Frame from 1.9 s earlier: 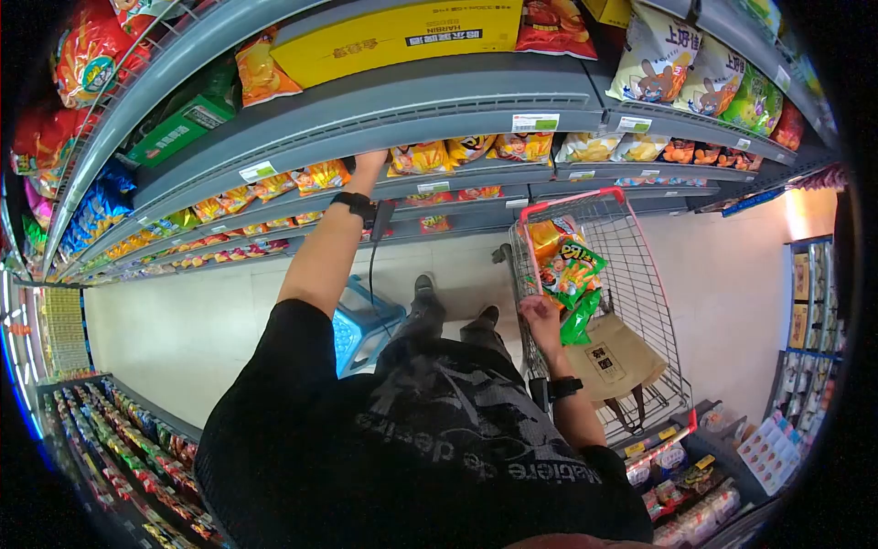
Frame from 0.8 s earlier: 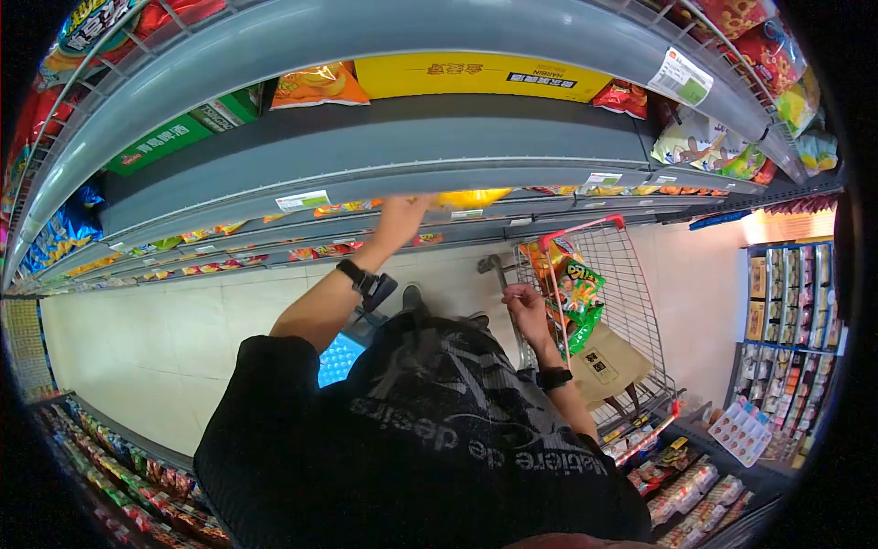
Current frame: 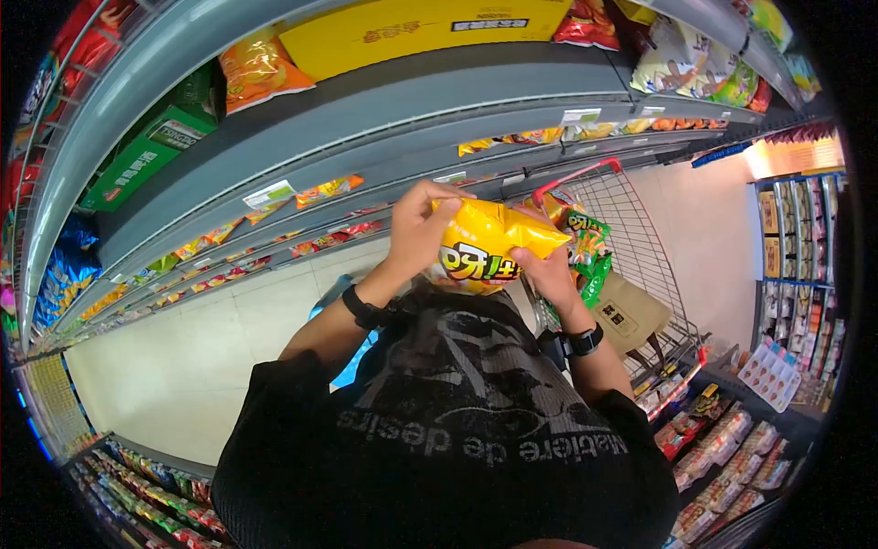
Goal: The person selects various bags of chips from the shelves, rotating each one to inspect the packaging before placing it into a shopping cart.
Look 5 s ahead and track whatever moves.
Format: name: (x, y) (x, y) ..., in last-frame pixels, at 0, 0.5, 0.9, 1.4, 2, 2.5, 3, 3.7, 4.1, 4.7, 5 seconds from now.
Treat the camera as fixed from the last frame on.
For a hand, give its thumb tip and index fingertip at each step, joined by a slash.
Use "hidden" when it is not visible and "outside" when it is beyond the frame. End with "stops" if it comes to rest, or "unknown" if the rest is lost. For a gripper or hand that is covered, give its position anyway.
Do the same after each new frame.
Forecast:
yellow chip bag: (490, 244) (582, 261) (594, 272) (556, 295) (494, 308) (445, 359) (447, 366) (459, 349) (510, 328) (619, 291) (642, 302)
left hand: (458, 201)/(457, 199) (579, 277)/(570, 223) (599, 256)/(584, 236) (560, 300)/(539, 269) (475, 340)/(455, 297) (437, 363)/(435, 320) (448, 372)/(426, 314) (449, 319)/(449, 305) (490, 303)/(477, 286) (595, 286)/(586, 274) (625, 290)/(613, 288)
right hand: (510, 252)/(519, 210) (612, 251)/(603, 238) (613, 274)/(594, 261) (574, 287)/(557, 277) (495, 314)/(503, 287) (490, 354)/(494, 305) (476, 357)/(486, 318) (484, 322)/(464, 318) (526, 313)/(509, 303) (612, 306)/(614, 281) (629, 302)/(614, 294)

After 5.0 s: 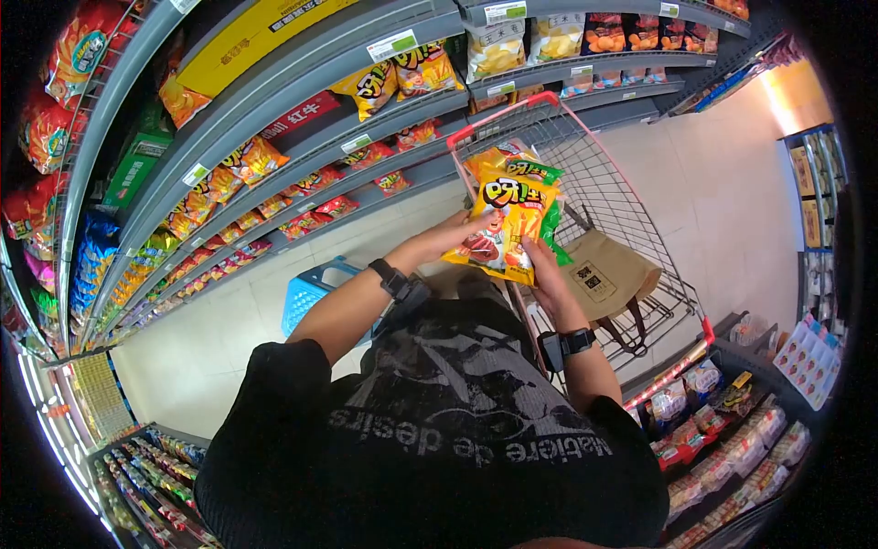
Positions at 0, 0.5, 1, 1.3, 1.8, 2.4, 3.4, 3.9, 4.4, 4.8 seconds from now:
yellow chip bag: (505, 224) (528, 209) (553, 168) (523, 161) (518, 143) stops
orange chip bag: (257, 161) (257, 161) (257, 161) (257, 161) (257, 161) (261, 168) (270, 196) (280, 220) (338, 221) (422, 202)
left hand: (496, 215)/(500, 221) (502, 220)/(496, 206) (126, 374)/(123, 196) (107, 381)/(52, 283) (105, 332)/(90, 259) (228, 163)/(228, 157) (219, 208)/(220, 211) (230, 224)/(230, 200) (288, 193)/(296, 187) (391, 195)/(387, 166)
right hand: (526, 236)/(516, 231) (542, 221)/(540, 216) (539, 189)/(548, 182) (507, 157)/(520, 144) (401, 176)/(405, 166) (345, 197)/(344, 196) (260, 197)/(257, 175) (263, 206)/(271, 203) (335, 218)/(343, 183) (424, 201)/(430, 185)

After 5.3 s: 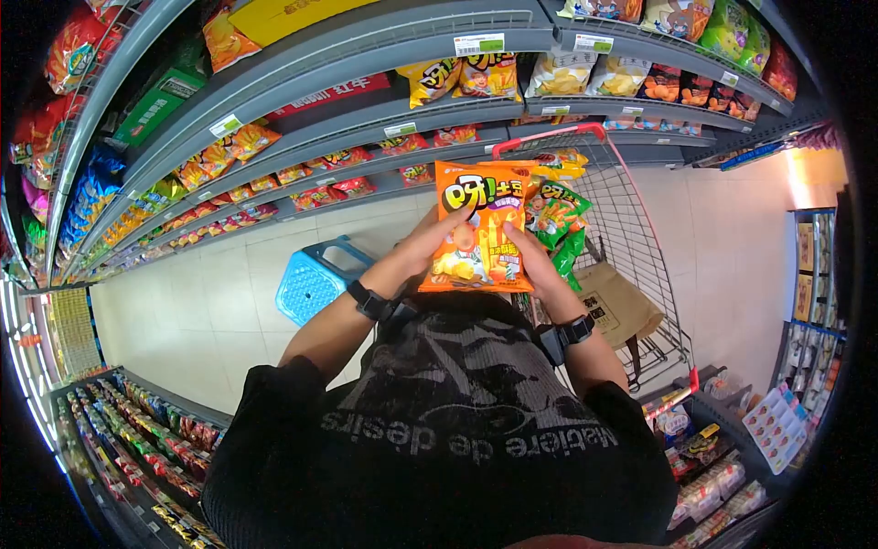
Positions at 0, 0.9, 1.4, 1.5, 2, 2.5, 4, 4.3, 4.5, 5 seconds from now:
orange chip bag: (481, 228) (442, 196) (483, 237) (486, 234) (478, 229) (484, 230) (553, 253) (570, 252) (572, 250) (575, 267)
left hand: (469, 209)/(475, 205) (455, 224)/(434, 188) (463, 278)/(456, 220) (467, 276)/(456, 218) (462, 225)/(465, 213) (472, 230)/(475, 222) (528, 225)/(524, 217) (458, 120)/(431, 108) (426, 79)/(400, 68) (428, 72)/(416, 65)
right hand: (509, 223)/(490, 223) (463, 262)/(475, 211) (509, 233)/(511, 204) (510, 230)/(514, 203) (503, 244)/(496, 228) (511, 238)/(495, 232) (572, 273)/(571, 263) (588, 266)/(587, 260) (583, 263)/(594, 260) (585, 285)/(596, 281)

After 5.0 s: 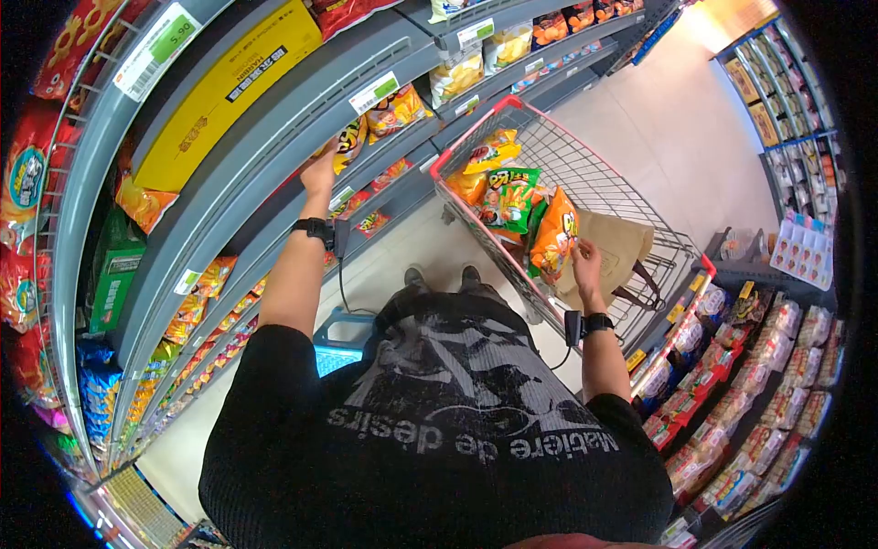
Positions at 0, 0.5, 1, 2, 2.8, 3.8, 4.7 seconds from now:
orange chip bag: (554, 233) (577, 207) stops
yellow chip bag: (347, 143) (357, 167) (452, 279) (366, 361) (352, 332) (321, 377) (307, 362)
left hand: (338, 139)/(324, 137) (347, 194)/(334, 177) (430, 295)/(417, 267) (335, 383)/(324, 352) (332, 382)/(319, 354) (322, 400)/(293, 367) (283, 380)/(278, 354)
right hand: (572, 247)/(580, 238) (555, 237)/(557, 229) (475, 299)/(466, 244) (359, 367)/(357, 342) (338, 355)/(345, 330) (324, 391)/(303, 383) (319, 361)/(311, 332)

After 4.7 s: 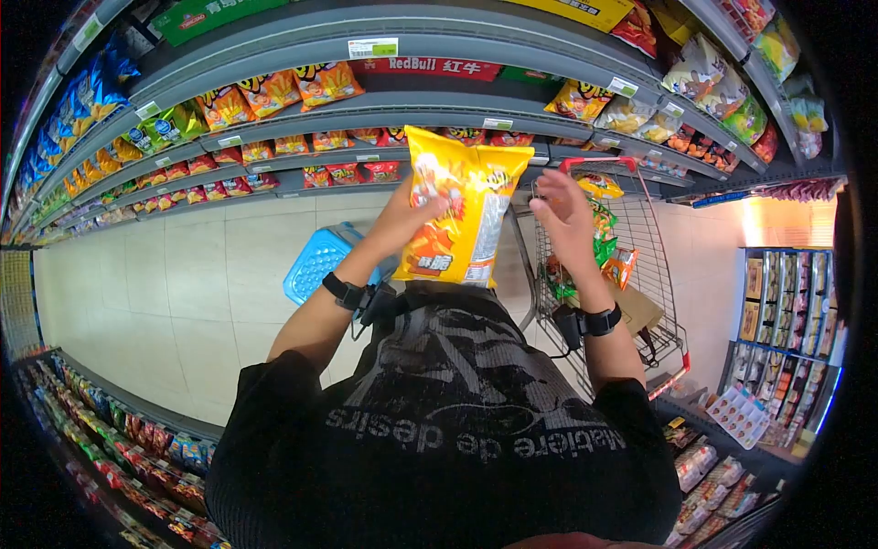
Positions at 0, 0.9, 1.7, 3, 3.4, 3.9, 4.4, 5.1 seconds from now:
yellow chip bag: (460, 209) (473, 209) (473, 192) (595, 255) (601, 244) (616, 270) stops
left hand: (448, 201)/(447, 177) (467, 200)/(469, 192) (477, 204)/(467, 182) (604, 194)/(589, 184) (599, 112)/(574, 92) (582, 78)/(568, 67) (581, 80)/(568, 69) (590, 119)/(588, 106)
right hand: (533, 203)/(544, 175) (501, 209)/(481, 211) (511, 229)/(526, 197) (634, 260)/(627, 258) (642, 249)/(645, 248) (799, 225)/(794, 219) (820, 248)/(819, 244) (829, 276)/(829, 270)

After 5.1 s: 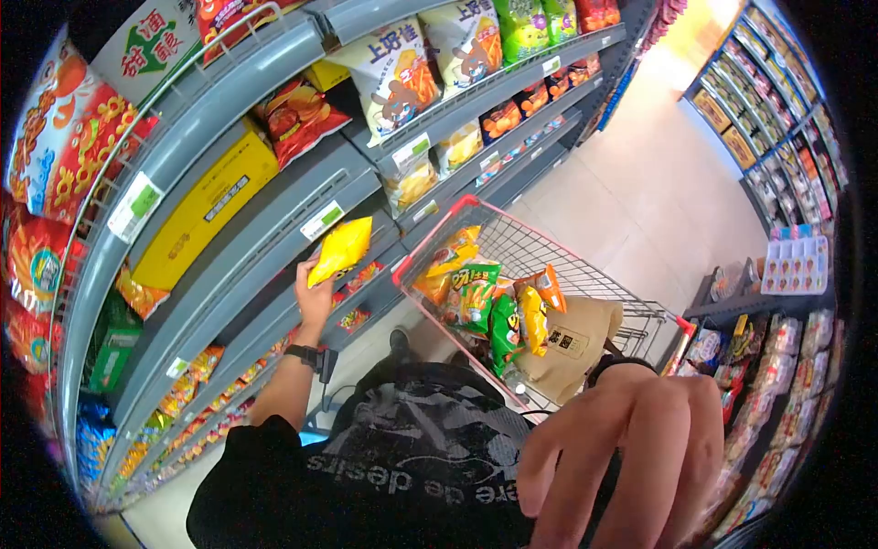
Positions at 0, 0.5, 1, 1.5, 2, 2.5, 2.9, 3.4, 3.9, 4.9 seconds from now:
yellow chip bag: (342, 248) (409, 335) (362, 381) (328, 415) (321, 396) (289, 428) (297, 439) (307, 441) (296, 425) (331, 397)
left hand: (334, 271)/(320, 264) (377, 355)/(355, 328) (330, 398)/(319, 371) (281, 431)/(285, 412) (289, 447)/(272, 418) (273, 462)/(249, 430) (284, 472)/(260, 440) (294, 482)/(262, 442) (259, 444)/(255, 422) (280, 422)/(268, 405)
right hand: (685, 540)/(671, 540) (430, 361)/(418, 302) (356, 393)/(355, 368) (311, 430)/(313, 416) (298, 430)/(306, 404) (276, 457)/(255, 442) (278, 473)/(261, 460) (279, 461)/(278, 457) (280, 436)/(276, 404) (308, 423)/(318, 405)

